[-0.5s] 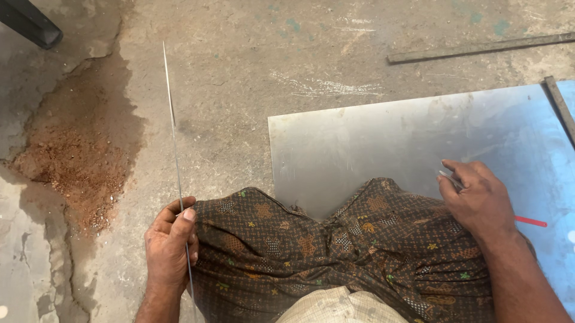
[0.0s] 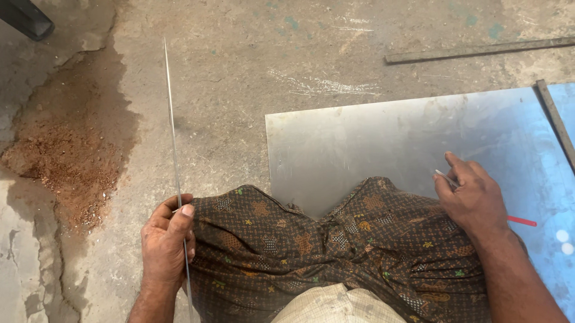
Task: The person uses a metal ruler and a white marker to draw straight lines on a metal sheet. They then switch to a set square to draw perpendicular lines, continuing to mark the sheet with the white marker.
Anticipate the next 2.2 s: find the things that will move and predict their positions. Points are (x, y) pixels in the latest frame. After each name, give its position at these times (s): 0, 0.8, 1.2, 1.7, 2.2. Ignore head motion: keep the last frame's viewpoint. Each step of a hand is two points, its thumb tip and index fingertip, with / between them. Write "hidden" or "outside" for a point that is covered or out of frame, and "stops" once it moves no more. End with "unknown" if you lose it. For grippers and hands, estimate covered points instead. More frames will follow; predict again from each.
thin steel set square ruler: (176, 169) (178, 170) (178, 169) (177, 168) (181, 156)
thin white-tipped marker: (447, 179) (447, 179) (449, 179) (449, 176) (458, 174)
left hand: (189, 208)/(191, 199) (192, 206)/(192, 198) (192, 207)/(191, 198) (191, 207)/(189, 197) (190, 195)/(190, 185)
right hand: (438, 177)/(447, 156) (438, 177)/(448, 156) (440, 177)/(451, 156) (440, 175)/(447, 158) (448, 170)/(455, 158)

